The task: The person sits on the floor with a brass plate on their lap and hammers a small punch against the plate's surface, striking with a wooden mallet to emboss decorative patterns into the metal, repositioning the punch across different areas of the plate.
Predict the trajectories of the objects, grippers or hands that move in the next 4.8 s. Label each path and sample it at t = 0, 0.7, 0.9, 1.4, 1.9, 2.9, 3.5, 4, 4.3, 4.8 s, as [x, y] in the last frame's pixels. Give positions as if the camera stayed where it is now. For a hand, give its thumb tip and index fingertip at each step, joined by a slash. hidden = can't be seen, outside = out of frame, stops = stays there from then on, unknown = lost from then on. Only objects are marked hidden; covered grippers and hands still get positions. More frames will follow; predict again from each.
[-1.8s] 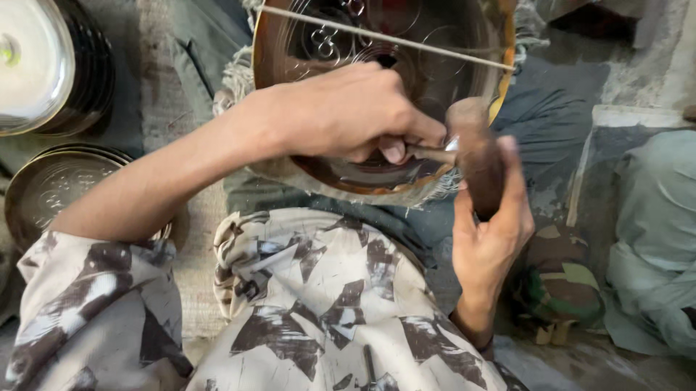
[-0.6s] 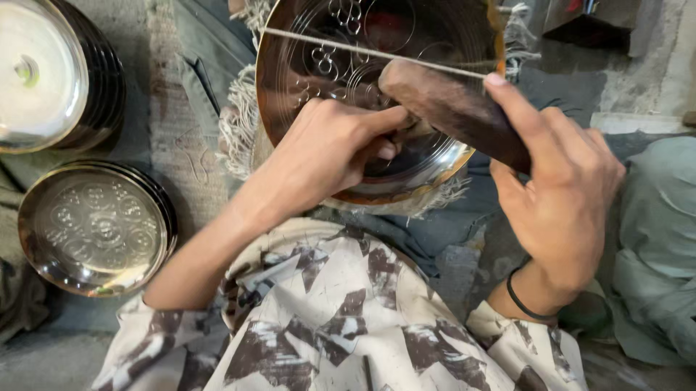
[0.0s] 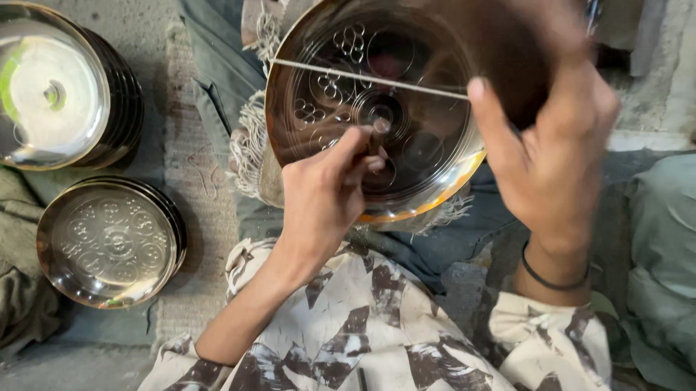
wooden mallet stick: [506, 49] [350, 63] [395, 132] [613, 106] [439, 117] [489, 167] [474, 204] [593, 277] [511, 251] [550, 228]
small metal punch: [376, 136] [342, 153] [333, 158] [401, 138] [394, 141] [423, 161] [423, 187] [424, 203] [422, 208] [441, 179]
left hand: [355, 160]/[374, 134] [361, 166]/[350, 156] [355, 160]/[345, 149] [371, 162]/[401, 133] [371, 167]/[396, 140] [383, 178]/[419, 153] [399, 189]/[461, 175] [392, 195]/[437, 196] [388, 198]/[428, 202] [400, 176]/[450, 173]
right hand: [477, 125]/[448, 48] [480, 90]/[397, 42] [478, 154]/[450, 80] [507, 165]/[573, 128] [493, 154]/[514, 87] [508, 192]/[543, 153] [473, 217]/[538, 191] [494, 228]/[599, 247] [473, 219]/[499, 210] [487, 196]/[532, 186]

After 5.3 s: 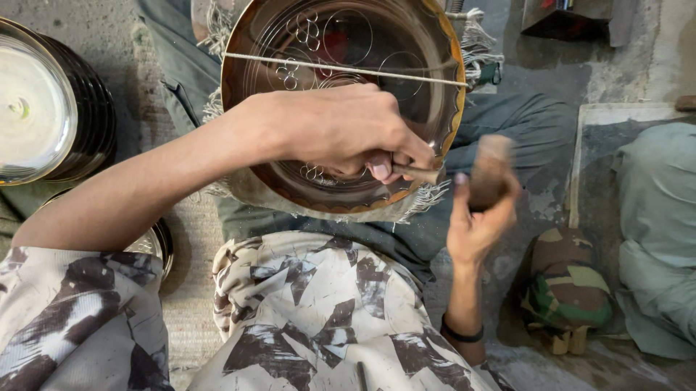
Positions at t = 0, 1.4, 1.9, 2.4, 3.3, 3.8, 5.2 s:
wooden mallet stick: [489, 174] [555, 71] [393, 43] [446, 54] [399, 101] [509, 72] [461, 175]
small metal punch: [414, 173] [374, 122] [367, 117] [346, 117] [356, 132] [392, 119] [415, 178]
left hand: [375, 168]/[406, 163] [339, 158]/[375, 116] [351, 147]/[362, 117] [353, 138]/[345, 114] [352, 146]/[369, 113] [372, 145]/[380, 119] [384, 172]/[441, 169]
right hand: [463, 184]/[507, 176] [467, 155]/[485, 75] [453, 112]/[449, 30] [446, 102]/[474, 39] [458, 112]/[433, 44] [486, 143]/[492, 84] [471, 192]/[502, 178]

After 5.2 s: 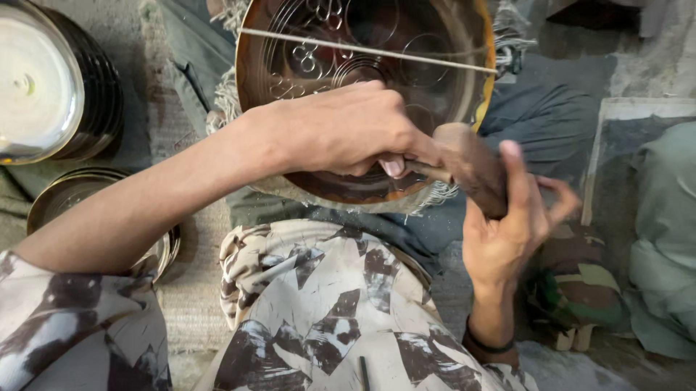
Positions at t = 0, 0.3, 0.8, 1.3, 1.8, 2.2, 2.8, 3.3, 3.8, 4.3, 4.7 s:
wooden mallet stick: [475, 168] [496, 174] [617, 120] [566, 35] [348, 81] [437, 39] [442, 105] [541, 154] [527, 192] [573, 215] [608, 119]
small metal punch: [428, 171] [413, 149] [349, 116] [342, 115] [347, 125] [376, 109] [393, 126] [425, 152] [424, 180] [378, 123] [379, 114]
left hand: [396, 163]/[457, 162] [364, 160]/[412, 148] [361, 139]/[347, 103] [361, 135]/[342, 101] [362, 136]/[356, 115] [361, 139]/[370, 110] [379, 150]/[393, 121] [374, 162]/[422, 142] [391, 177]/[447, 171] [374, 140]/[390, 111] [359, 139]/[376, 106]
right hand: [485, 187]/[519, 173] [484, 178]/[521, 164] [543, 125]/[560, 127] [500, 60]/outside [472, 83]/[403, 12] [491, 107]/[445, 30] [484, 144]/[531, 83] [486, 194]/[531, 149] [480, 188]/[530, 170] [501, 176]/[540, 177] [531, 149]/[551, 135]

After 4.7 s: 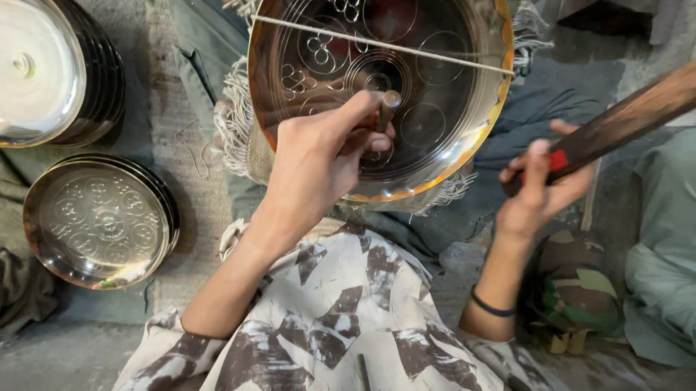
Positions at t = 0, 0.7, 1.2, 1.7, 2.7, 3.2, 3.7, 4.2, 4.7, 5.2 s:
wooden mallet stick: [614, 125] [389, 82] [396, 88] [633, 96] [527, 171] [575, 163] [462, 104] [398, 68] [395, 12] outside
small metal punch: [387, 111] [380, 123] [355, 127] [405, 95] [442, 162] [439, 149] [428, 126] [392, 112] [390, 95] [382, 96]
left hand: [366, 135]/[384, 102] [376, 139]/[383, 118] [366, 133]/[362, 120] [398, 125]/[417, 80] [397, 151]/[428, 157] [399, 143]/[452, 135] [375, 146]/[433, 110] [371, 127]/[404, 91] [364, 126]/[385, 86] [363, 131]/[375, 94]
right hand: [536, 153]/[556, 139] [471, 113]/[464, 37] [491, 118]/[456, 41] [513, 165]/[621, 129] [480, 191]/[540, 183] [472, 189]/[532, 165] [487, 166]/[549, 119] [474, 123]/[487, 78] [457, 79]/[429, 2] [452, 77]/[403, 12]

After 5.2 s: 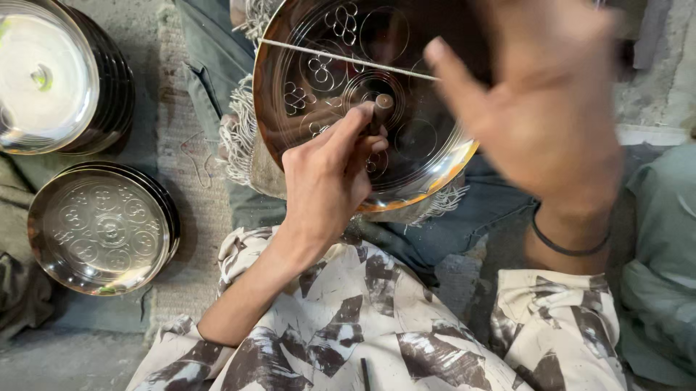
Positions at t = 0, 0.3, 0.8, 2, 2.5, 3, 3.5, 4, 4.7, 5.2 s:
wooden mallet stick: [462, 27] [351, 29] [562, 57] [586, 68] [608, 76] [618, 96] [581, 103] [465, 79] [448, 85] [520, 92]
small metal punch: [380, 112] [356, 123] [307, 133] [261, 22] [327, 92] [437, 107] [447, 115] [435, 119] [427, 124] [430, 131]
left hand: [361, 145]/[372, 110] [360, 137]/[362, 116] [328, 123]/[324, 111] [223, 44]/[262, 9] [334, 107]/[338, 80] [406, 135]/[426, 104] [406, 133]/[434, 104] [396, 137]/[435, 104] [389, 145]/[426, 111] [383, 140]/[431, 114]
right hand: [444, 96]/[398, 37] [410, 77]/[339, 9] [492, 93]/[564, 61] [502, 127]/[545, 90] [537, 103]/[592, 78] [542, 143]/[651, 118] [521, 133]/[601, 79] [490, 132]/[540, 57] [487, 144]/[527, 77] [483, 160]/[554, 106]

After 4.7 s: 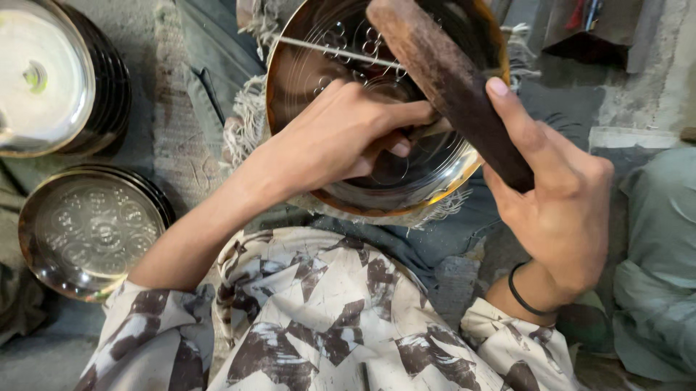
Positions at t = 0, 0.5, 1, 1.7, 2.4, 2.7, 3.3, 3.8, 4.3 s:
wooden mallet stick: [451, 89] [523, 97] [524, 137] [479, 93] [423, 56] [448, 55] [347, 51] [459, 58] [455, 54]
small metal punch: [431, 128] [433, 135] [434, 152] [424, 130] [383, 102] [365, 104] [366, 109] [358, 105] [370, 101]
left hand: [392, 149]/[430, 115] [386, 144]/[435, 118] [398, 151]/[440, 139] [368, 147]/[414, 117] [363, 131]/[375, 101] [348, 135]/[361, 108] [356, 137]/[362, 115] [363, 124]/[357, 97] [364, 127]/[371, 102]
right hand: [490, 148]/[531, 82] [485, 164]/[556, 112] [477, 179]/[539, 153] [490, 157]/[580, 101] [487, 128]/[436, 62] [432, 114]/[396, 40] [454, 112]/[377, 41] [447, 125]/[506, 4] [466, 109]/[423, 31]

